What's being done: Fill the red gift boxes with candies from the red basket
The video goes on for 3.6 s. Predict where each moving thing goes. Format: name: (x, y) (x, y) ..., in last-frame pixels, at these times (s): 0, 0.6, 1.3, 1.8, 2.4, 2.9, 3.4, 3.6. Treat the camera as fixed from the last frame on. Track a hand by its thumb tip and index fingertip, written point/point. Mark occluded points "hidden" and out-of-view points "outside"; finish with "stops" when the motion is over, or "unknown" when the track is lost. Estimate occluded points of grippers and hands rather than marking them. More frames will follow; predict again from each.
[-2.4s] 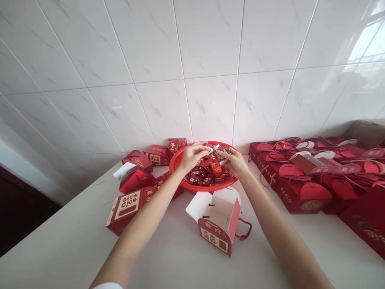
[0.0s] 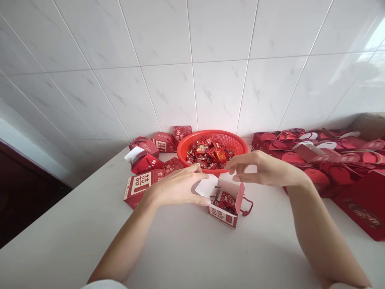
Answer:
red gift box with cream label and cord handles: (226, 205) (232, 209) (230, 217) (227, 216) (227, 216) (229, 207) (232, 210) (232, 208)
left hand: (213, 204)/(210, 180) (230, 224)/(234, 215) (230, 232)/(236, 235) (227, 217)/(220, 190) (228, 218)/(223, 204) (232, 207)/(226, 193) (223, 180)/(225, 171) (224, 173)/(227, 163)
right hand: (233, 179)/(224, 174) (240, 199)/(239, 196) (237, 214)/(233, 215) (245, 196)/(241, 187) (242, 190)/(247, 199) (270, 192)/(266, 195) (253, 201)/(240, 188) (246, 190)/(241, 191)

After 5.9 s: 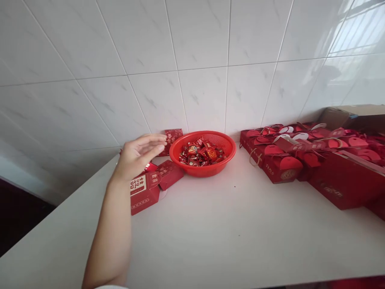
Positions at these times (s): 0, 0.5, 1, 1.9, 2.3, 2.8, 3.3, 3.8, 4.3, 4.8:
red gift box with round gold emblem: (148, 168) (147, 159) (147, 152) (208, 197) (212, 198) (214, 202) (215, 206) (210, 206) stops

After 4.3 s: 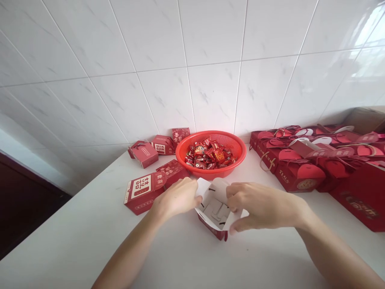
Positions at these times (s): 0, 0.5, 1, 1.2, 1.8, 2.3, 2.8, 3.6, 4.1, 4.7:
red gift box with round gold emblem: (217, 213) (217, 214) (222, 205) stops
handful of red wrapped candies: hidden hidden hidden hidden hidden hidden hidden hidden (216, 148) (226, 142)
left hand: (196, 198)/(194, 198) (200, 203)/(189, 208) (211, 187)/(203, 190) (216, 185)/(211, 179) (206, 163)/(202, 168) (214, 169)/(212, 158) (211, 161)/(208, 159) (216, 154)/(214, 153) (214, 149)/(218, 146) (227, 144)/(228, 136)
right hand: (230, 230)/(239, 223) (235, 234)/(220, 200) (231, 214)/(231, 187) (233, 211)/(229, 188) (232, 167)/(234, 167) (235, 152)/(235, 155) (236, 152)/(235, 155) (234, 155)/(233, 159) (234, 155)/(233, 158) (226, 151)/(229, 141)

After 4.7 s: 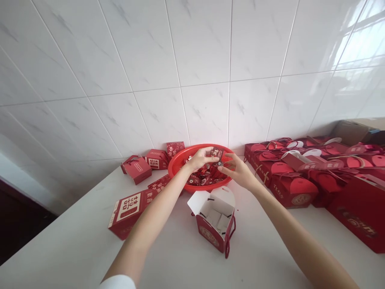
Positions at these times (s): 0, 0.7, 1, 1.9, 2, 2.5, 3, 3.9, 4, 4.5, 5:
red gift box with round gold emblem: (215, 223) (215, 223) (215, 223) (215, 223) (215, 223) (215, 223) (217, 228) (216, 230) (215, 230) (216, 230) (221, 237)
handful of red wrapped candies: (218, 157) (225, 157) (225, 158) (222, 163) (222, 163) (224, 159) (214, 189) (212, 225) (211, 228) (214, 233) (214, 233)
small bunch of red and orange candies: hidden hidden hidden (207, 163) (207, 163) (210, 194) (213, 227) hidden hidden hidden hidden
left hand: (219, 159)/(221, 150) (214, 154)/(219, 160) (214, 168)/(214, 168) (207, 155)/(206, 160) (208, 157)/(207, 164) (210, 196)/(221, 190) (200, 231)/(201, 213) (197, 236)/(199, 214) (197, 236)/(199, 215) (201, 217)/(198, 203) (209, 252)/(214, 233)
right hand: (217, 167)/(222, 156) (224, 158)/(225, 158) (224, 157)/(226, 160) (222, 159)/(223, 163) (221, 160)/(223, 163) (226, 157)/(225, 161) (208, 204)/(218, 190) (212, 218)/(212, 223) (210, 225)/(214, 231) (225, 214)/(228, 204) (239, 236)/(233, 215)

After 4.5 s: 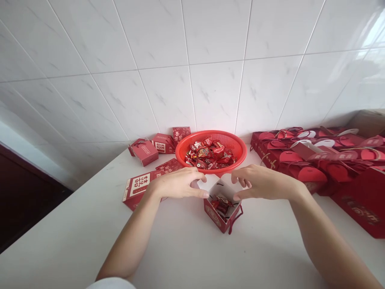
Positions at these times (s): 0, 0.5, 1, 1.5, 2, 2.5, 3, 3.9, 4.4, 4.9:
red gift box with round gold emblem: (223, 208) (228, 214) (228, 215) (227, 216) (226, 215) (224, 211) stops
left hand: (209, 196)/(205, 184) (217, 225)/(222, 210) (224, 219)/(224, 217) (223, 213)/(214, 198) (224, 215)/(224, 202) (221, 210)/(218, 197) (220, 212)/(217, 198) (222, 211)/(223, 196) (210, 197)/(220, 191) (210, 194)/(214, 191)
right hand: (233, 195)/(235, 187) (247, 214)/(241, 196) (236, 202)/(234, 185) (242, 210)/(236, 204) (244, 209)/(241, 201) (239, 208)/(243, 201) (240, 196)/(244, 196) (237, 210)/(233, 201) (236, 205)/(236, 203) (236, 206)/(235, 206)

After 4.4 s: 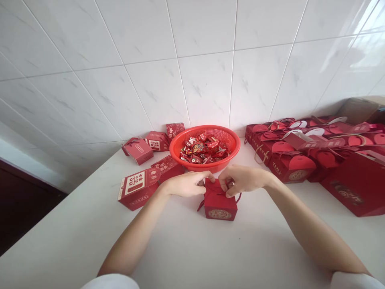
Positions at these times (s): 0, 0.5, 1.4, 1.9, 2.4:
red gift box with round gold emblem: (220, 201) (220, 201) (228, 200) (227, 188) (230, 189)
left hand: (204, 190)/(214, 184) (204, 187)/(208, 184) (213, 176)/(225, 168) (217, 183)/(225, 156) (228, 193)/(220, 175)
right hand: (229, 197)/(229, 194) (229, 197)/(229, 197) (224, 178)/(219, 173) (225, 170)/(219, 162) (229, 170)/(222, 167)

